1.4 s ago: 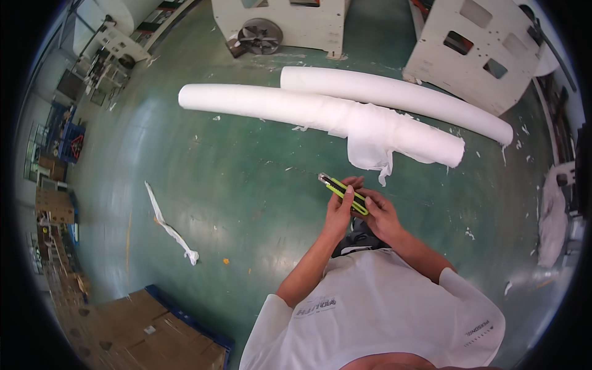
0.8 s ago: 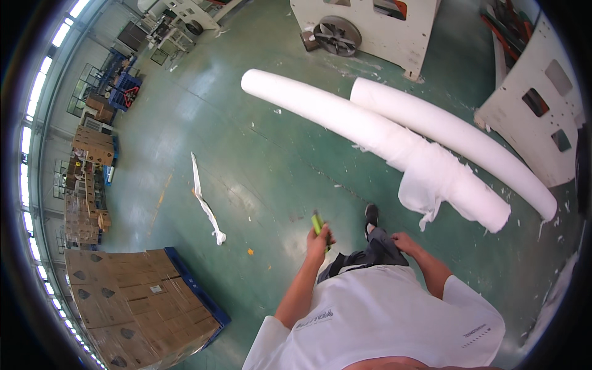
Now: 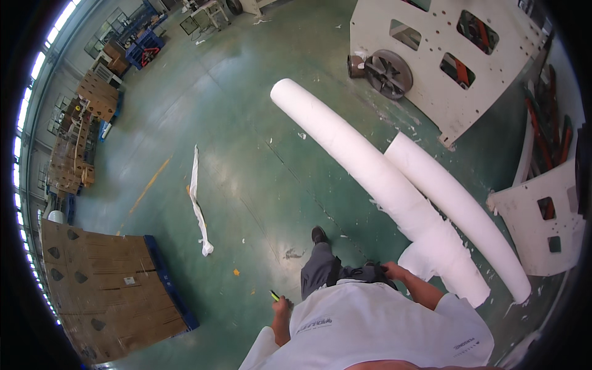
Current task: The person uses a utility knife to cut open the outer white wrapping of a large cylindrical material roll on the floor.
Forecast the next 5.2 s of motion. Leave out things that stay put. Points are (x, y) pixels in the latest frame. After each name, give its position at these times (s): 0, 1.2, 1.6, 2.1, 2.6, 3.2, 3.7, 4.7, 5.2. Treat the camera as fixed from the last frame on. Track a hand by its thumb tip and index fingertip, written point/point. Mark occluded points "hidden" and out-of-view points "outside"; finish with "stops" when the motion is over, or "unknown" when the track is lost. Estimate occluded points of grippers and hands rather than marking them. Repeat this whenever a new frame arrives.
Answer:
green and black utility knife: (277, 299) (249, 182) (257, 109) (273, 52) (283, 55) (289, 72) (280, 87) (325, 123) (370, 162)
left hand: (283, 294)/(282, 296) (253, 176)/(254, 179) (258, 103)/(263, 108) (273, 47)/(278, 50) (285, 52)/(289, 55) (275, 93)/(272, 93) (265, 109)/(265, 109) (270, 118)/(271, 116) (267, 114)/(269, 112)
right hand: (382, 273)/(380, 272) (337, 129)/(335, 131) (317, 91)/(318, 93) (276, 57)/(275, 58) (288, 58)/(288, 59) (287, 72)/(287, 74) (281, 89)/(282, 88) (327, 124)/(328, 124) (370, 162)/(372, 161)

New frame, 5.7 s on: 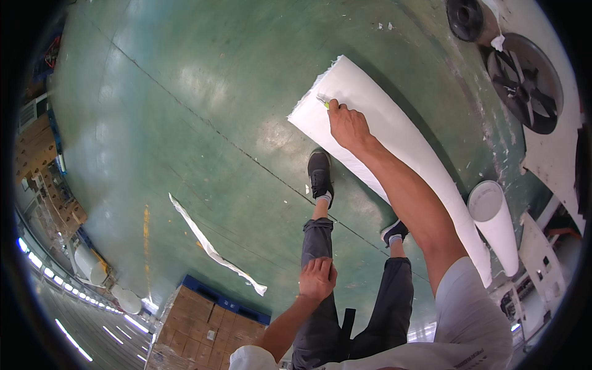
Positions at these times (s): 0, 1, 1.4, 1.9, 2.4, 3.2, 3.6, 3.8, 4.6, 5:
green and black utility knife: (328, 105) (336, 112) (397, 164) (457, 227) (389, 162) (455, 241) (356, 131) (348, 126) (420, 199) (392, 167)
right hand: (337, 117)/(338, 112) (346, 124)/(346, 119) (402, 176)/(402, 171) (458, 234)/(458, 229) (394, 175)/(396, 171) (455, 248)/(456, 244) (364, 144)/(366, 139) (356, 139)/(358, 134) (424, 209)/(424, 204) (394, 173)/(396, 171)

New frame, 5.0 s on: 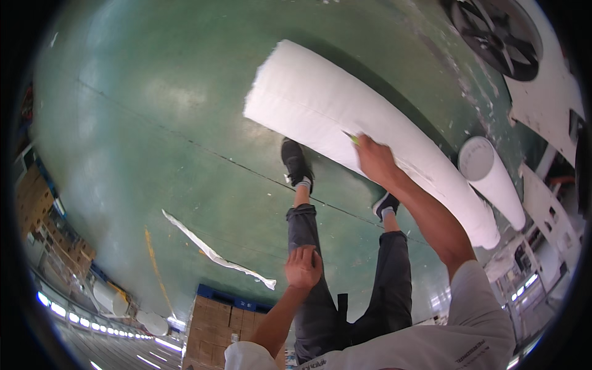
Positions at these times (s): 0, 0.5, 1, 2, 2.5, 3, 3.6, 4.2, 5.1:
green and black utility knife: (356, 141) (355, 130) (266, 83) (339, 115) (376, 120) (376, 121) (377, 119) (318, 117) (339, 135)
white outer wrapping of the large roll: (314, 116) (314, 116) (314, 116) (314, 116) (305, 122) (299, 128) (301, 128) (290, 130) (303, 127)
left hand: (315, 254)/(314, 248) (310, 252)/(308, 246) (306, 250)/(304, 245) (311, 247)/(307, 240) (270, 94)/(248, 84) (262, 102)/(250, 99) (272, 107)/(264, 106) (254, 104)/(253, 107) (261, 102)/(259, 100)
right hand: (359, 147)/(362, 144) (362, 141)/(361, 133) (278, 93)/(279, 89) (349, 123)/(349, 118) (373, 125)/(378, 124) (372, 126)/(377, 125) (373, 124)/(378, 124) (318, 123)/(322, 119) (344, 139)/(345, 134)

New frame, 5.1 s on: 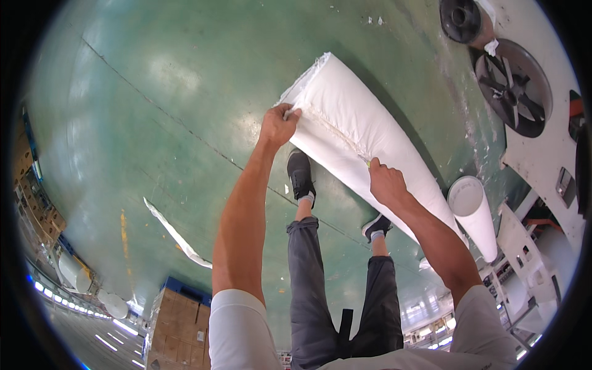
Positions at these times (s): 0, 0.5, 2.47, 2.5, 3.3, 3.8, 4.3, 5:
green and black utility knife: (369, 164) (335, 129) (395, 150) (393, 148) stops
white outer wrapping of the large roll: (326, 143) (321, 141) (327, 145) (325, 143) (324, 151) (331, 158) (338, 161) (308, 157)
left hand: (299, 112)/(293, 108) (301, 113)/(293, 108) (315, 124)/(295, 114) (313, 125)/(295, 115) (323, 133)/(312, 127) (333, 136)/(312, 121) (342, 157)/(332, 140) (357, 160)/(342, 147)
right hand: (374, 169)/(375, 164) (346, 141)/(346, 136) (391, 153)/(396, 153) stops

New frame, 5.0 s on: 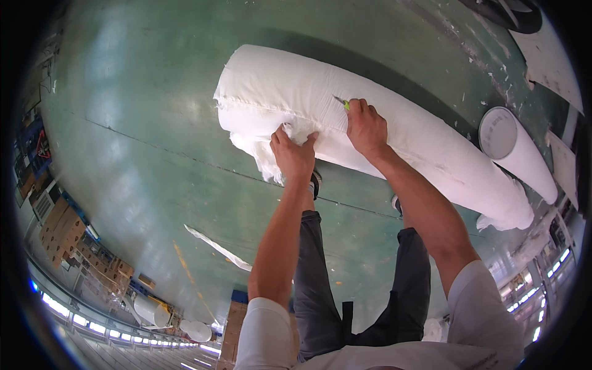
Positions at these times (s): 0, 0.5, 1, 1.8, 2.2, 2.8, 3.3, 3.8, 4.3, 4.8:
green and black utility knife: (347, 105) (315, 126) (408, 158) (461, 186) (321, 124) (403, 159) (377, 160) (379, 145) (323, 124) (435, 157)
white outer wrapping of the large roll: (272, 148) (274, 143) (283, 133) (277, 140) (273, 148) (277, 140) (270, 147) (269, 146) (277, 147) (278, 148)
left hand: (314, 134)/(291, 127) (307, 137)/(298, 132) (305, 133)/(285, 132) (302, 136)/(283, 133) (313, 135)/(299, 131) (305, 135)/(289, 134) (311, 137)/(295, 133) (312, 136)/(295, 131) (320, 136)/(304, 131) (328, 132)/(303, 124)
right hand: (349, 111)/(354, 109) (321, 137)/(326, 128) (415, 171)/(416, 163) (458, 192)/(459, 186) (332, 136)/(334, 131) (411, 170)/(411, 164) (379, 166)/(383, 161) (388, 155)/(389, 152) (338, 132)/(339, 126) (433, 161)/(437, 158)

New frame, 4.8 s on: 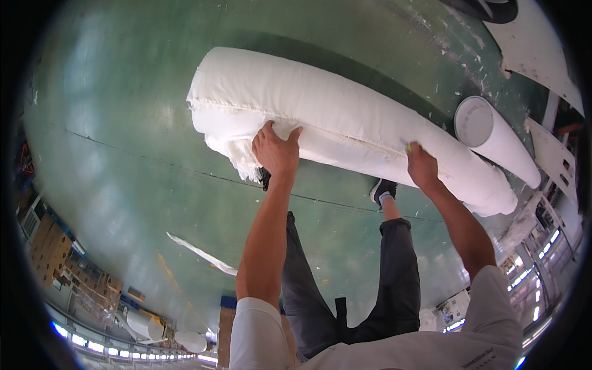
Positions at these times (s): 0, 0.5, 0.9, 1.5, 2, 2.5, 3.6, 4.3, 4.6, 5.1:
green and black utility knife: (409, 148) (402, 124) (398, 121) (399, 123) (397, 122) stops
white outer wrapping of the large roll: (250, 148) (262, 149) (260, 150) (279, 159) (282, 158) (289, 158) (312, 170) (329, 173) (329, 173) (334, 173)
left hand: (298, 130)/(273, 123) (303, 145)/(288, 137) (300, 135)/(288, 131) (322, 155)/(298, 138) (318, 138)/(306, 137) (329, 147)/(317, 141) (344, 147)/(343, 146) (369, 158)/(353, 147) (364, 148)/(358, 149) (372, 147)/(358, 147)
right hand: (407, 152)/(411, 148) (401, 131)/(405, 125) (398, 128)/(403, 120) (399, 129)/(404, 120) (396, 128)/(401, 120) stops

